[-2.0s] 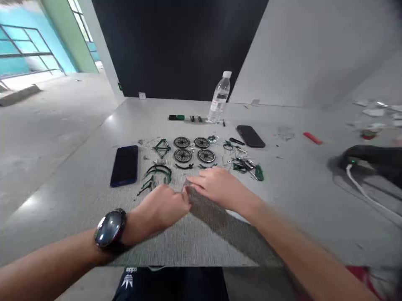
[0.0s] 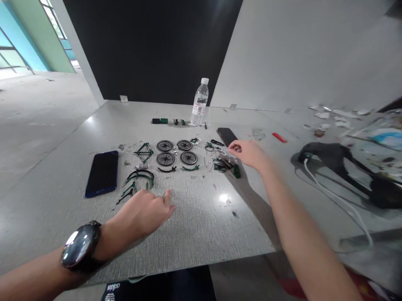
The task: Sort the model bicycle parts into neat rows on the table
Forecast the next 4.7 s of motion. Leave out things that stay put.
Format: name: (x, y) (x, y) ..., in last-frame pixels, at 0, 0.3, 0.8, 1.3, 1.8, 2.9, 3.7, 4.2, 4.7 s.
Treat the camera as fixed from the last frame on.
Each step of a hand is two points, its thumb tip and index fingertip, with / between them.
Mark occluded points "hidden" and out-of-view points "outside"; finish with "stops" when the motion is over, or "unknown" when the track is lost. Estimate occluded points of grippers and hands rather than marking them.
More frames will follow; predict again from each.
tiny silver screw: hidden hidden (222, 155) (205, 149) (170, 178) (173, 183) (171, 180) stops
right hand: (230, 150)/(229, 151) (225, 152)/(224, 153) (223, 155)/(224, 158) (211, 149)/(204, 151) (178, 179)/(171, 180) (181, 186)/(181, 188) (177, 185)/(177, 185) stops

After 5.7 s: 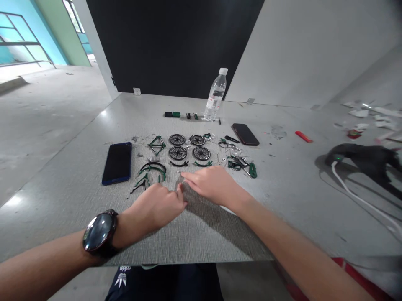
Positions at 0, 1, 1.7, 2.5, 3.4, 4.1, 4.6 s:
right hand: (189, 180)/(184, 177) (211, 155)/(209, 159) (243, 149)/(241, 150) (236, 154)/(238, 157) (224, 156)/(226, 159) (226, 156)/(229, 159) (234, 146)/(229, 146)

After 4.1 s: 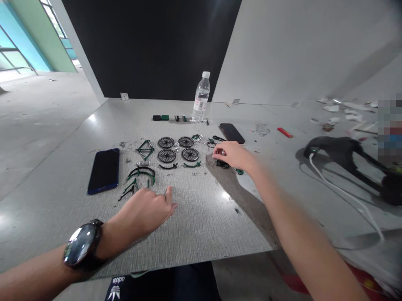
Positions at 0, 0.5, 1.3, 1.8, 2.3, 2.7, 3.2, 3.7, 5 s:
right hand: (213, 155)/(217, 158) (221, 145)/(217, 145) (222, 143)/(214, 142) (220, 142)/(215, 142) (221, 143)/(214, 143) (222, 142)/(218, 145) stops

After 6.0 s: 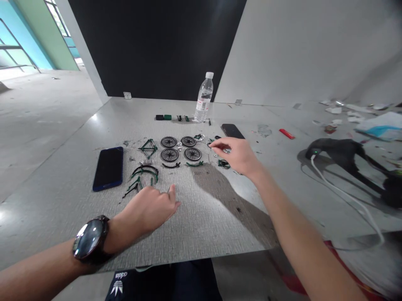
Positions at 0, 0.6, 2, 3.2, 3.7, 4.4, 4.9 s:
tiny dark screw: (210, 145) (203, 175) (201, 177) (203, 181) (204, 180) stops
right hand: (215, 147)/(210, 148) (209, 174)/(203, 179) (207, 178)/(200, 177) (208, 181)/(205, 183) (209, 180)/(206, 182) stops

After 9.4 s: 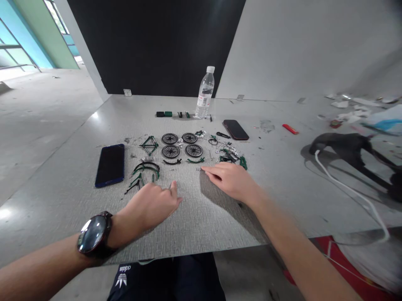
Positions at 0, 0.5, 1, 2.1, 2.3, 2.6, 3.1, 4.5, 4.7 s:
right hand: (210, 172)/(200, 171) (210, 172)/(200, 170) (211, 172)/(200, 169) (235, 149)/(235, 151) (229, 149)/(230, 151) (230, 148)/(231, 152) (229, 144)/(224, 143) (231, 140)/(223, 138) (230, 144)/(217, 137)

